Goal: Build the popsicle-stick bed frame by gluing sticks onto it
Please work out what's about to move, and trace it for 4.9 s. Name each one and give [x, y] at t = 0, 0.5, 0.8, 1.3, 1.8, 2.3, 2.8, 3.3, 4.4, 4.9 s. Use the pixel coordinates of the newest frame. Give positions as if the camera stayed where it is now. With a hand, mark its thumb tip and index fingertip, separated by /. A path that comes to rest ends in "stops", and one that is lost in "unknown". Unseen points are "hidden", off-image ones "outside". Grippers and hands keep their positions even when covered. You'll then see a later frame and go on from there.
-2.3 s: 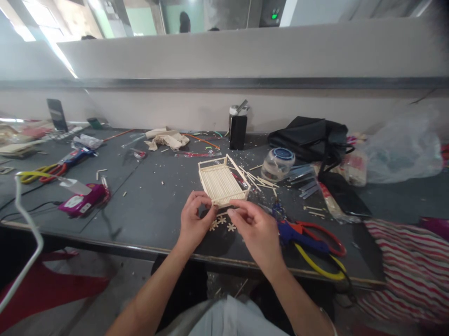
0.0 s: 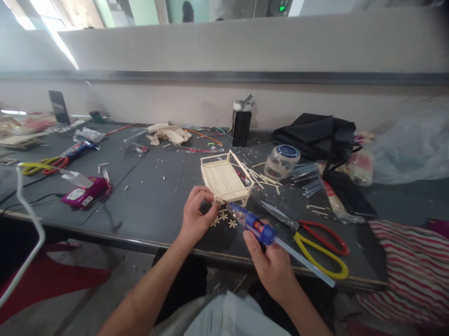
blue hot glue gun: [255, 225] [256, 224] [256, 224] [256, 223] [256, 226] [252, 225] [250, 225] [246, 226] [281, 231] hidden
left hand: [218, 203]/[215, 206] [217, 203]/[214, 206] [216, 203]/[215, 205] [216, 203]/[214, 205] [216, 204]/[215, 205] [213, 206]/[214, 205] [214, 205]/[215, 204] [213, 206]/[216, 202] [212, 161]/[227, 151] [205, 162]/[209, 160]
right hand: [247, 234]/[246, 228] [248, 233]/[245, 228] [247, 234]/[244, 227] [247, 233]/[244, 228] [247, 236]/[243, 230] [243, 235]/[241, 229] [242, 235]/[241, 231] [241, 236]/[241, 233] [270, 242]/[258, 240] unknown

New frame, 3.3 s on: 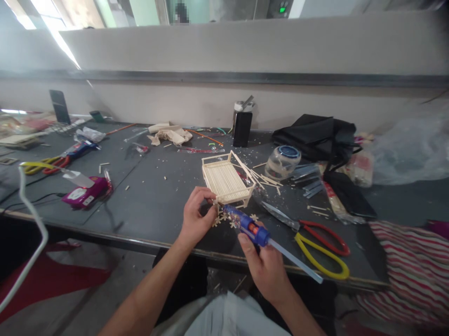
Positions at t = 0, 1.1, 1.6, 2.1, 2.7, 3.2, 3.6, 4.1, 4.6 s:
popsicle-stick bed frame: [227, 181] [226, 184] [220, 179] [209, 177] [209, 179] [216, 186] stops
blue hot glue gun: [248, 226] [283, 232] hidden hidden [273, 210] [257, 180] [244, 170] [240, 171] [240, 172]
left hand: [215, 206]/[218, 202] [214, 162]/[229, 151] [206, 162]/[210, 161] [192, 172]/[184, 167] [220, 159]/[228, 160] [206, 159]/[198, 166] [209, 142]/[221, 152] [204, 142]/[223, 157] [204, 144]/[221, 157]
right hand: [243, 236]/[243, 234] [272, 243]/[260, 240] unknown

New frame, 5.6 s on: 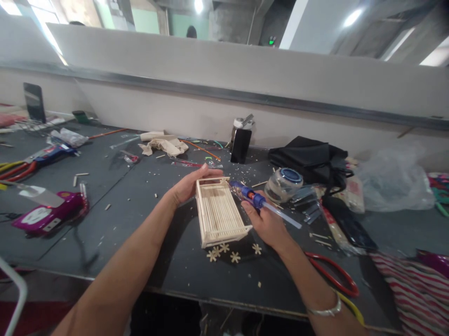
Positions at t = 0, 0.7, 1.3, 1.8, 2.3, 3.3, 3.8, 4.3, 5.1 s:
blue hot glue gun: [250, 195] [248, 195] [247, 197] [245, 197] [244, 197] stops

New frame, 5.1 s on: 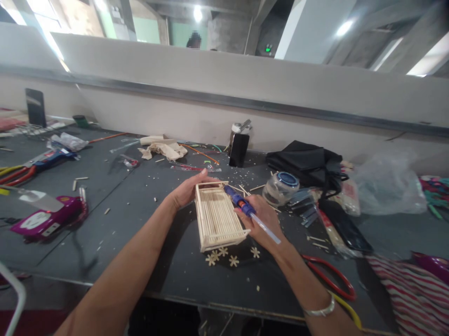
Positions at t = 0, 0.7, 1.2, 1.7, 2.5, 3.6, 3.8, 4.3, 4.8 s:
blue hot glue gun: [239, 202] [242, 201] [251, 199] [260, 194] stops
left hand: [205, 170]/[221, 184] [205, 169]/[221, 185] [209, 167]/[221, 180] [220, 190]/[221, 185] [224, 187]/[224, 187] stops
right hand: [237, 209]/[241, 205] [239, 208]/[242, 205] [247, 206]/[249, 203] [255, 201]/[249, 197] stops

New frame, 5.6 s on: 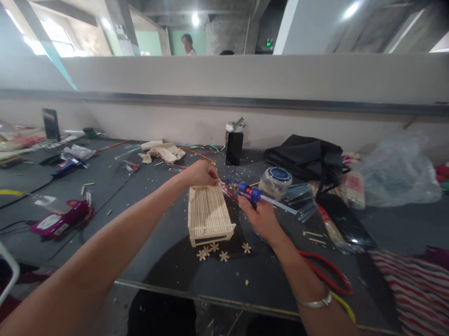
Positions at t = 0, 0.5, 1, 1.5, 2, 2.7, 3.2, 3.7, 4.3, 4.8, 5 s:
blue hot glue gun: [247, 191] [247, 191] [246, 191] [246, 191] [249, 190] [248, 190] [246, 192] [238, 196] [236, 199] stops
left hand: [215, 184]/[215, 184] [215, 184]/[216, 184] [215, 184]/[215, 183] [215, 185]/[216, 183] [208, 183]/[212, 178] [214, 187]/[215, 186] [214, 187]/[214, 187] [208, 186]/[210, 184] [199, 164]/[210, 179] [194, 163]/[214, 182] [195, 164]/[213, 182]
right hand: [241, 198]/[239, 197] [240, 198]/[238, 197] [240, 198]/[238, 197] [240, 198]/[239, 197] [243, 196]/[240, 196] [243, 197]/[240, 195] [242, 199]/[240, 197] [234, 204]/[236, 201] [231, 205]/[235, 203] stops

